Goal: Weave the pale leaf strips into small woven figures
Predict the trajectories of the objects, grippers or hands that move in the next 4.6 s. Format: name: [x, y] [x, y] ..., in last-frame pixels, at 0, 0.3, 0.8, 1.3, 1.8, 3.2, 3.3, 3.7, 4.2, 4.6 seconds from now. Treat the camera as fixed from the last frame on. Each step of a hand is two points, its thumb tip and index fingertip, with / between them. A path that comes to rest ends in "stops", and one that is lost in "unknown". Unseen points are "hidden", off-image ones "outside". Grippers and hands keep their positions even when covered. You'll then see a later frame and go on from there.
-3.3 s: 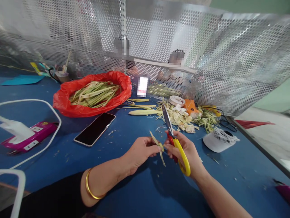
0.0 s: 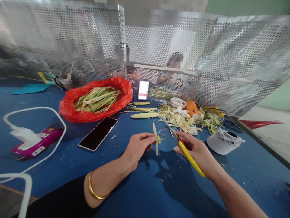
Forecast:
scissors with yellow and red handles: [182, 145] [179, 150] [178, 153] [179, 152] [179, 151] [178, 152] [177, 152] [174, 152] stops
small woven leaf figure: [157, 139] [153, 136] [153, 138] [154, 138] [154, 139] [140, 130] [140, 130] [141, 131] stops
left hand: [158, 137]/[158, 138] [153, 134]/[153, 134] [153, 137]/[155, 137] [154, 137]/[155, 136] [153, 137]/[155, 137] [143, 124]/[142, 125] [143, 124]/[142, 125] [142, 125]/[142, 126] [145, 127]/[145, 127] [144, 127]/[144, 127]
right hand: [171, 150]/[172, 135] [174, 155]/[172, 140] [172, 157]/[168, 150] [173, 156]/[168, 150] [172, 154]/[170, 146] [171, 158]/[169, 138] [169, 159]/[168, 139] [168, 156]/[166, 139] [166, 156]/[164, 140] [166, 156]/[164, 142]

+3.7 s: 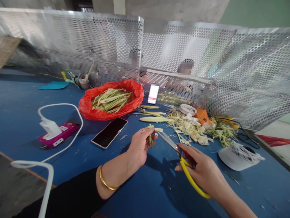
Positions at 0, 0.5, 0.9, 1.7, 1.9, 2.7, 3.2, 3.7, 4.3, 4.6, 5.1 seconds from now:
small woven leaf figure: [151, 134] [153, 136] [152, 135] [157, 138] [159, 139] [170, 149] [169, 148] [168, 151] [170, 150] [172, 147] [172, 148]
left hand: [153, 128]/[153, 129] [155, 130]/[156, 130] [155, 130]/[155, 130] [158, 133]/[161, 133] [162, 136]/[164, 135] [176, 150]/[172, 148] [176, 149]/[170, 148] [172, 143]/[167, 146] [175, 146]/[170, 148] [175, 158]/[172, 153] [174, 153]/[172, 154]
right hand: [177, 162]/[176, 145] [176, 162]/[174, 146] [175, 162]/[173, 148] [182, 162]/[179, 150] [180, 154]/[178, 150] [172, 158]/[174, 169] [171, 157]/[174, 167] [169, 161]/[172, 169] [171, 161]/[172, 165] [174, 156]/[174, 160] [175, 157]/[175, 161]

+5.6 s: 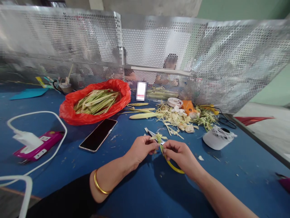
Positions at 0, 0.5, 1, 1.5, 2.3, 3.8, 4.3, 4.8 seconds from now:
scissors with yellow and red handles: [169, 154] [169, 154] [169, 154] [169, 154] [178, 143] [218, 158] [245, 188] [212, 160]
small woven leaf figure: [159, 141] [157, 145] [162, 146] [186, 109] hidden hidden hidden hidden
left hand: [163, 145]/[157, 146] [164, 145]/[159, 146] [166, 151]/[162, 150] [158, 143]/[157, 142] [135, 123]/[136, 122] [170, 147]/[165, 133] [202, 179]/[206, 157] [164, 122]/[164, 124]
right hand: [163, 151]/[164, 153] [168, 141]/[170, 148] [160, 146]/[163, 148] [186, 102]/[187, 107] [176, 148]/[171, 136] [213, 158]/[205, 146] [245, 200]/[235, 179] [214, 166]/[208, 154]

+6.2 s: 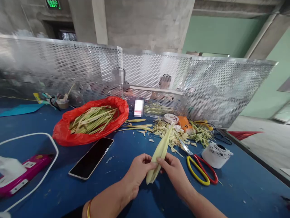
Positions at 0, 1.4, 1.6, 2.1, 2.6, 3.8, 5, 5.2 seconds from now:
wide pale husk leaf: [160, 154] [166, 156] [167, 156] [171, 152] [158, 167] [168, 142] [157, 194] [158, 196]
pointed pale husk piece: hidden [149, 145] [146, 144] [142, 130] [139, 137] stops
left hand: [161, 163]/[154, 163] [149, 151]/[151, 151] [147, 149]/[148, 148] [138, 139]/[137, 134] [158, 152]/[156, 157] [143, 138]/[143, 145] [160, 158]/[158, 163] [162, 159]/[159, 165]
right hand: [155, 156]/[155, 160] [166, 150]/[166, 153] [166, 150]/[165, 151] [169, 149]/[168, 148] [153, 164]/[157, 170] [190, 138]/[193, 141] [157, 164]/[160, 167] [158, 163]/[160, 167]

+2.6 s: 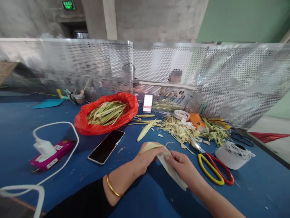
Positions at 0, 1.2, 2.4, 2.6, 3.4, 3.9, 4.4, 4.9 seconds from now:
wide pale husk leaf: [167, 160] [177, 137] [165, 184] [166, 186] [161, 185] [155, 181] [154, 167] [148, 162]
thin pale leaf strip: hidden hidden hidden hidden hidden hidden [191, 172] [189, 184]
left hand: [167, 146]/[165, 150] [153, 132]/[152, 138] [170, 152]/[167, 156] [172, 153]/[169, 158] [171, 150]/[168, 157] [168, 148]/[165, 155] [155, 138]/[154, 144] [153, 136]/[150, 140]
right hand: [162, 156]/[166, 162] [203, 134]/[205, 137] [166, 156]/[169, 160] [167, 155]/[169, 160] [168, 156]/[165, 156] [170, 153]/[169, 156] [200, 153]/[204, 165] unknown

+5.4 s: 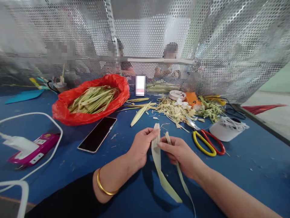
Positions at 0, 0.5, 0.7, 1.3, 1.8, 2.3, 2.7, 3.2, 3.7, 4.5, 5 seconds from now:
wide pale husk leaf: [158, 165] [166, 162] [166, 162] [170, 162] [169, 152] [168, 149] [158, 137] [141, 134] [153, 155] [147, 164] [160, 149]
thin pale leaf strip: [179, 171] [181, 171] [180, 170] [180, 179] [179, 174] [181, 167] [207, 155] [200, 163] [194, 171] [186, 161] [186, 156]
thin pale leaf strip: hidden hidden hidden hidden hidden [174, 132] [212, 141] [184, 150] [166, 156] [162, 161] [171, 152]
left hand: [162, 128]/[157, 135] [167, 134]/[161, 139] [167, 134]/[161, 139] [165, 133]/[160, 138] [165, 132]/[161, 138] [159, 134]/[160, 137] [152, 127]/[152, 130] [139, 117]/[140, 120] [163, 128]/[162, 130] [171, 137]/[175, 135] [138, 119]/[138, 120]
right hand: [157, 142]/[160, 145] [161, 136]/[164, 143] [161, 137]/[165, 143] [163, 138]/[166, 142] [167, 134]/[173, 143] [178, 132]/[179, 142] [255, 130]/[250, 143] unknown

